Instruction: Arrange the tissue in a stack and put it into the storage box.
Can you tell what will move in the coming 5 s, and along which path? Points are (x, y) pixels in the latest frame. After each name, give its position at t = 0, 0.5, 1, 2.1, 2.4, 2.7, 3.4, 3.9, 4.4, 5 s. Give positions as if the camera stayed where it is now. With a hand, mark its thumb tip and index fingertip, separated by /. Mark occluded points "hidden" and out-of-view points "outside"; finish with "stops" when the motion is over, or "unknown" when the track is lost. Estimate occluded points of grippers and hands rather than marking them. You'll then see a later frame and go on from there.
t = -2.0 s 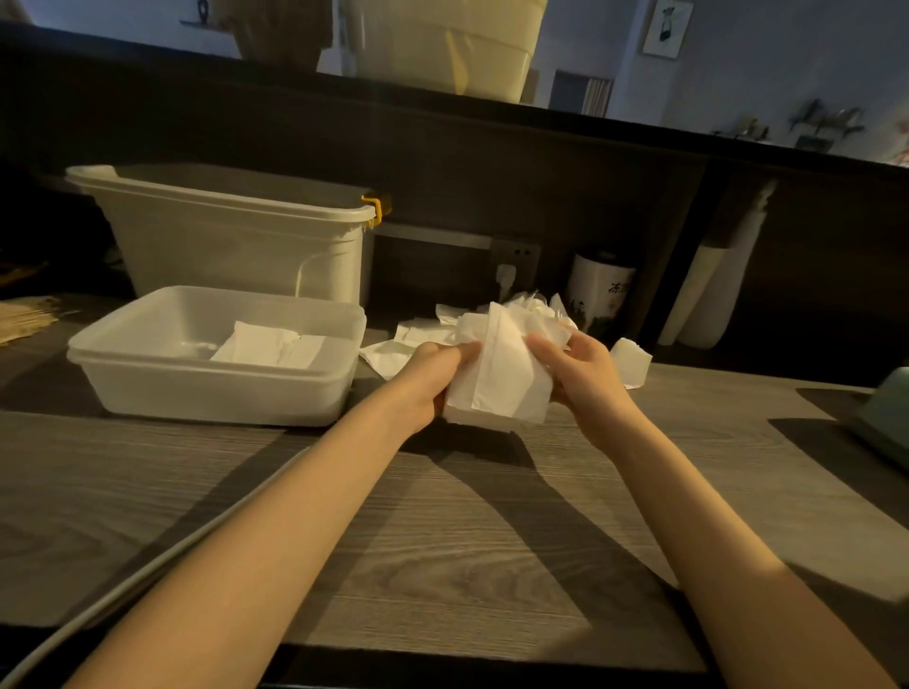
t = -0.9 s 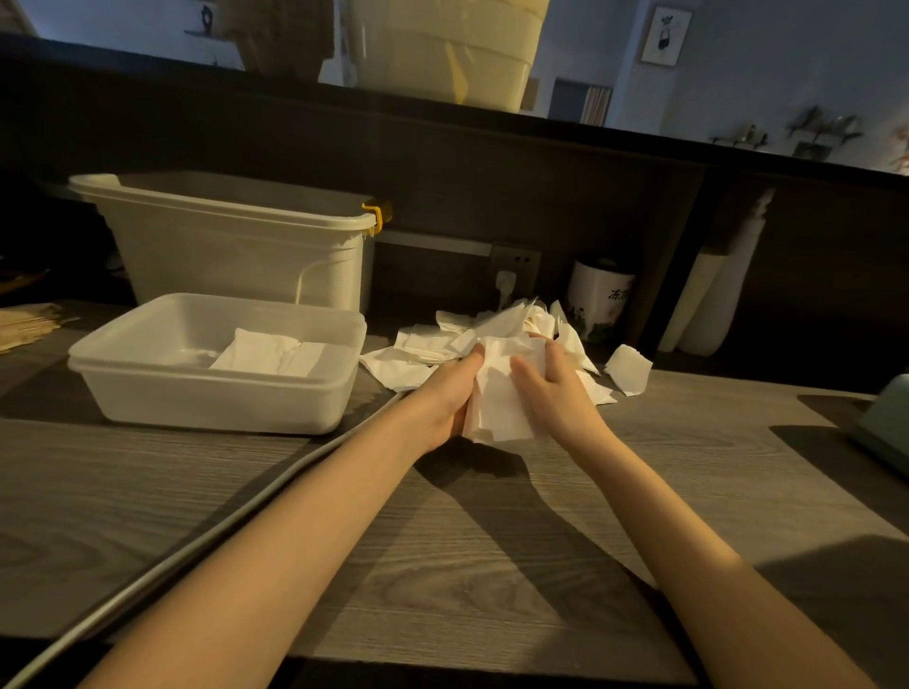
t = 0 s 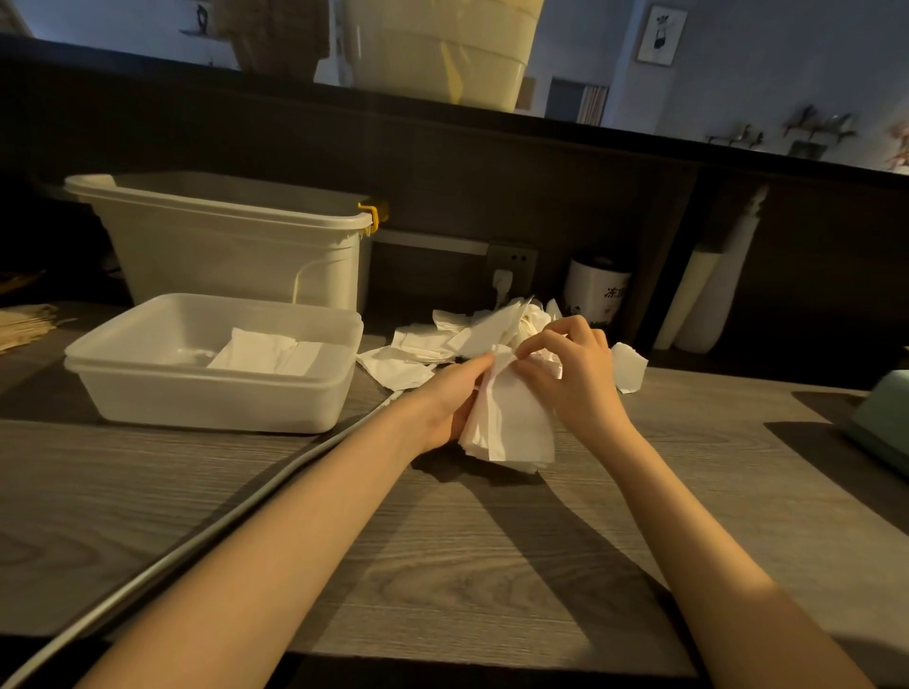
stack of white tissues: (507, 412) (501, 414) (503, 407) (504, 400) (503, 388) (495, 378) (490, 379) (482, 379) (490, 395) (494, 387)
loose white tissues: (592, 388) (592, 388) (592, 388) (592, 388) (592, 388) (592, 388) (575, 383) (591, 378) (521, 331) (512, 380)
left hand: (498, 354)/(513, 371) (491, 362)/(503, 375) (497, 358)/(503, 367) (481, 348)/(498, 358) (493, 363)/(490, 363) (490, 349)/(481, 344) (485, 355)/(480, 358) (475, 355)/(467, 360) (477, 355)/(486, 364) (483, 351)/(488, 354)
right hand: (515, 358)/(515, 352) (546, 330)/(544, 326) (553, 334)/(557, 327) (532, 345)/(534, 342) (535, 336)/(537, 329) (512, 345)/(523, 333) (564, 388)/(581, 375) (588, 374)/(593, 376) (561, 315)/(543, 313) (536, 337)/(518, 349)

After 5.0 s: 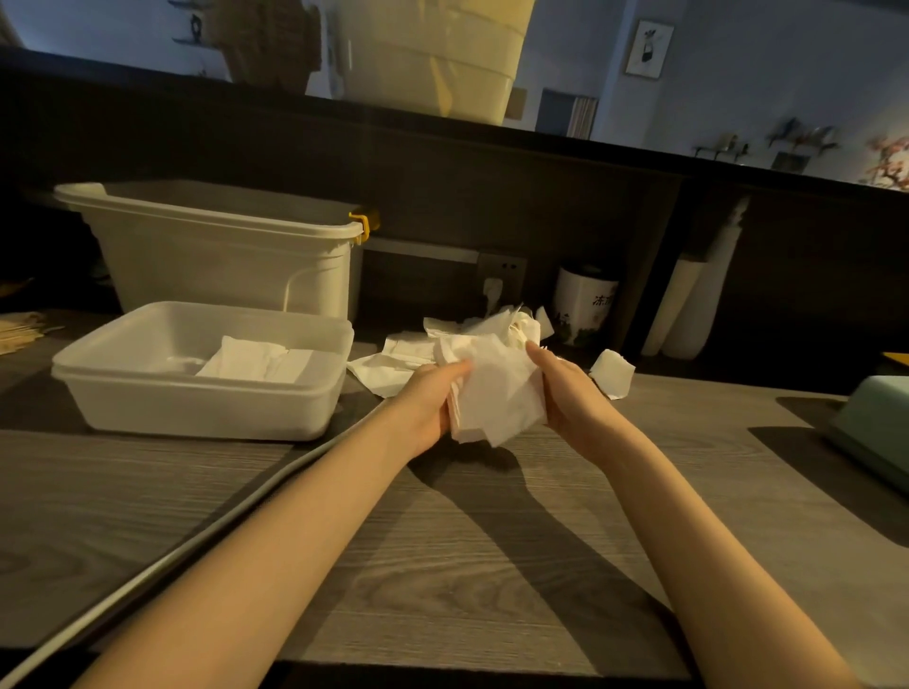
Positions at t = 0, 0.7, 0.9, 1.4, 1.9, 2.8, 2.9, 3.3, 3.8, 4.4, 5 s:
stack of white tissues: (483, 393) (474, 396) (477, 394) (486, 400) (487, 393) (504, 374) (507, 368) (494, 371) (459, 371) (487, 411) (481, 381)
loose white tissues: (498, 386) (509, 389) (559, 362) (511, 399) (503, 400) hidden hidden hidden hidden hidden hidden
small folded white tissue: (612, 374) (612, 374) (612, 374) (612, 374) (612, 374) (613, 369) (613, 368) (614, 367) (542, 304) (496, 398) (479, 365)
left hand: (472, 358)/(477, 360) (471, 360)/(474, 365) (464, 361)/(465, 367) (472, 350)/(493, 362) (476, 363)/(473, 367) (497, 349)/(495, 345) (500, 344)/(499, 341) (485, 345)/(486, 344) (450, 349)/(447, 347) (491, 354)/(503, 369) (493, 368)/(478, 359)
right hand: (523, 343)/(506, 355) (537, 342)/(524, 361) (591, 312)/(574, 324) (512, 350)/(519, 356) (509, 368)/(516, 375) (576, 344)/(574, 347) (602, 352)/(602, 348) (612, 379)/(618, 368) (556, 312)/(557, 297) (503, 359)/(514, 319) (494, 375)/(515, 336)

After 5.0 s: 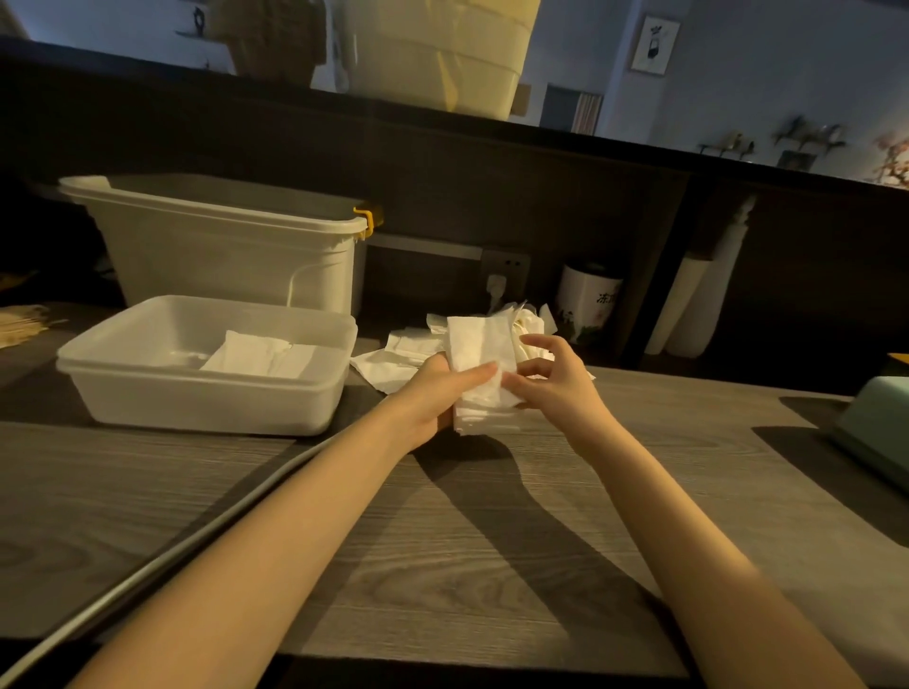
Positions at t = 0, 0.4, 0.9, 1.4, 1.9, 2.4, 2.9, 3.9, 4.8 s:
stack of white tissues: (484, 378) (488, 380) (491, 400) (486, 399) (514, 393) (472, 322) (258, 274) (173, 338) (183, 347)
left hand: (497, 365)/(481, 356) (491, 377)/(478, 352) (485, 401)/(461, 360) (489, 409)/(462, 360) (518, 372)/(509, 368) (472, 272)/(466, 290) (232, 214)/(234, 228) (87, 266)/(109, 273) (103, 275)/(125, 282)
right hand: (498, 372)/(519, 333) (476, 373)/(475, 373) (503, 402)/(518, 361) (489, 423)/(524, 358) (517, 343)/(530, 334) (478, 270)/(468, 285) (260, 224)/(272, 261) (185, 341)/(189, 350) (172, 331)/(212, 328)

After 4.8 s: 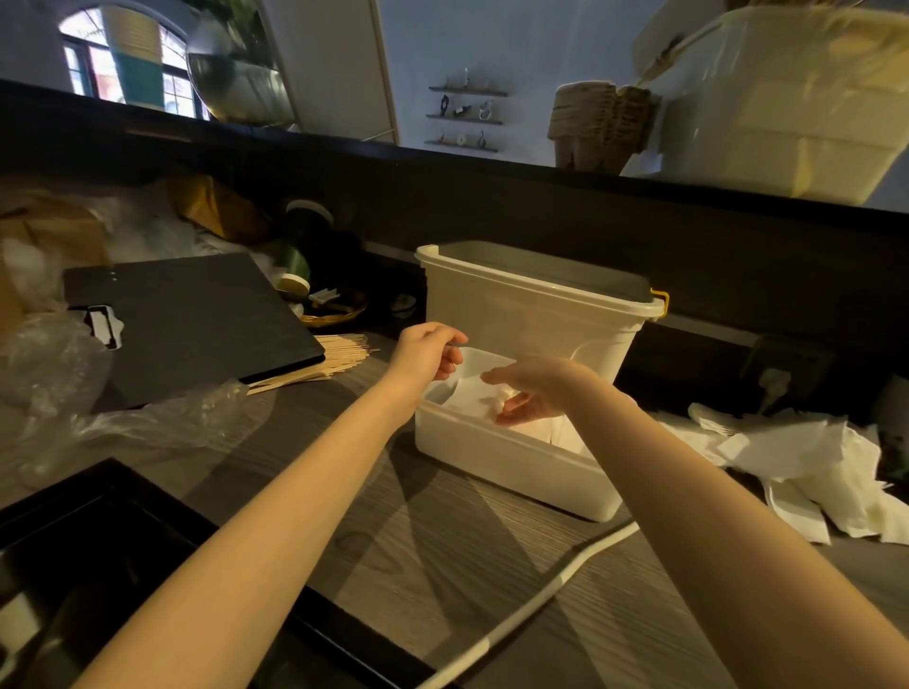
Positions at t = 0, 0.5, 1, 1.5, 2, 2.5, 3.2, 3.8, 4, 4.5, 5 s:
stack of white tissues: (476, 396) (472, 378) (470, 397) stops
bunch of white tissues: (687, 436) (687, 436) (687, 436) (687, 436) (687, 436) (662, 454) (734, 438) (834, 529) (818, 523) (807, 521) (822, 521)
left hand: (449, 332)/(466, 341) (449, 334)/(466, 341) (448, 331)/(466, 339) (475, 324)/(494, 338) (636, 359)/(659, 382) (654, 378)/(680, 398) (721, 348)/(739, 350) (860, 526)/(807, 472) (824, 519)/(787, 479) (757, 483)/(736, 469) (766, 478)/(766, 479)
right hand: (479, 384)/(496, 382) (485, 386)/(491, 389) (490, 376)/(493, 364) (484, 400)/(475, 384) (680, 402)/(664, 391) (649, 471)/(667, 428) (749, 405)/(738, 395) (882, 466)/(841, 463) (840, 471)/(825, 465) (898, 474)/(884, 465) outside/(888, 466)

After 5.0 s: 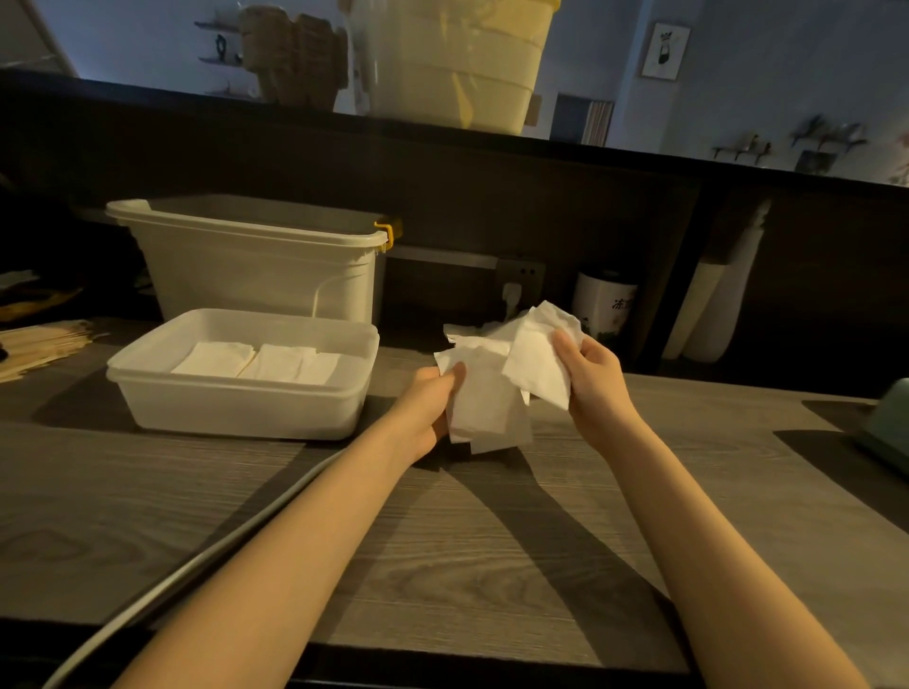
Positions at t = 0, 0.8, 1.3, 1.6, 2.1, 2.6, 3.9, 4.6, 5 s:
bunch of white tissues: (500, 386) (500, 398) (494, 386) (500, 388) (497, 388) (494, 389) (483, 389) (484, 382) (480, 390)
left hand: (466, 366)/(469, 366) (492, 376)/(494, 369) (480, 364)/(490, 356) (473, 355)/(492, 356) (481, 367)/(485, 359) (480, 367)/(484, 361) (474, 368)/(474, 363) (457, 362)/(467, 369) (480, 360)/(478, 367)
right hand: (554, 329)/(539, 335) (515, 348)/(529, 327) (505, 353)/(507, 361) (511, 354)/(518, 356) (507, 354)/(523, 361) (511, 357)/(519, 352) (535, 342)/(526, 355) (527, 333)/(519, 317) (501, 361)/(503, 347)

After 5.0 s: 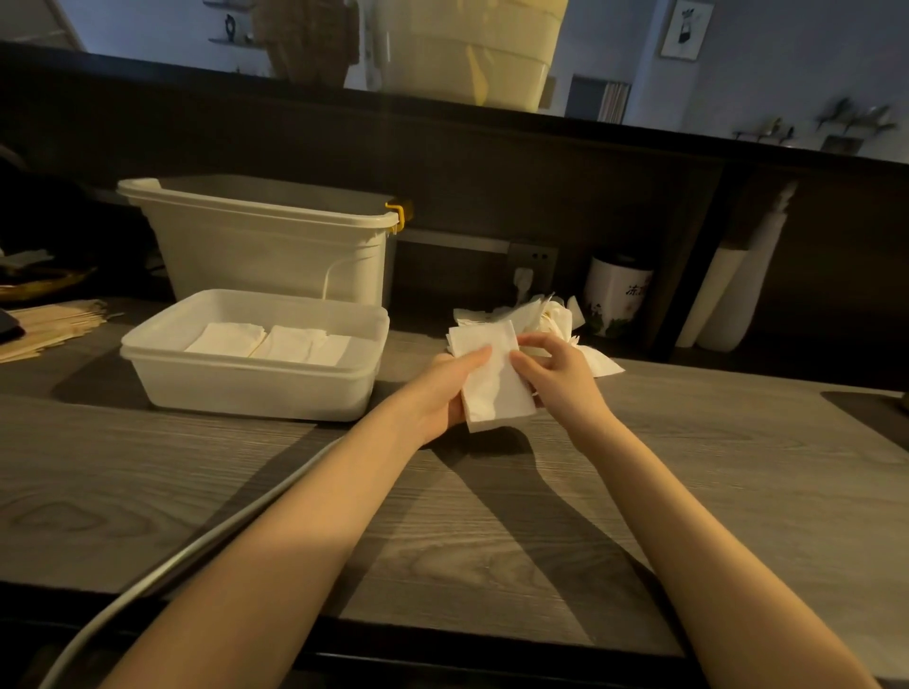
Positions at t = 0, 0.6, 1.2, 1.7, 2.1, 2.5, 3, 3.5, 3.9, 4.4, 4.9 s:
bunch of white tissues: (491, 374) (453, 340) (460, 345) (453, 351) (483, 391) (506, 398) (503, 381) (487, 372) (464, 350) (464, 354) (455, 341)
white tissue sheet: hidden (521, 370) (525, 367) (527, 352) (516, 372) (511, 380) (507, 369) hidden hidden hidden hidden
left hand: (491, 343)/(489, 351) (450, 326)/(441, 322) (455, 331)/(447, 326) (444, 328)/(441, 330) (495, 339)/(506, 352) (513, 336)/(526, 359) (510, 366)/(510, 357) (493, 363)/(482, 352) (461, 336)/(452, 328) (463, 342)/(453, 337) (450, 325)/(442, 322)
right hand: (513, 345)/(515, 331) (542, 333)/(535, 323) (525, 378)/(527, 364) (546, 322)/(538, 330) (523, 331)/(522, 320) (502, 343)/(511, 320) (522, 337)/(526, 314) (533, 331)/(532, 319) (545, 344)/(551, 307) (550, 325)/(547, 322) (564, 299)/(562, 301)

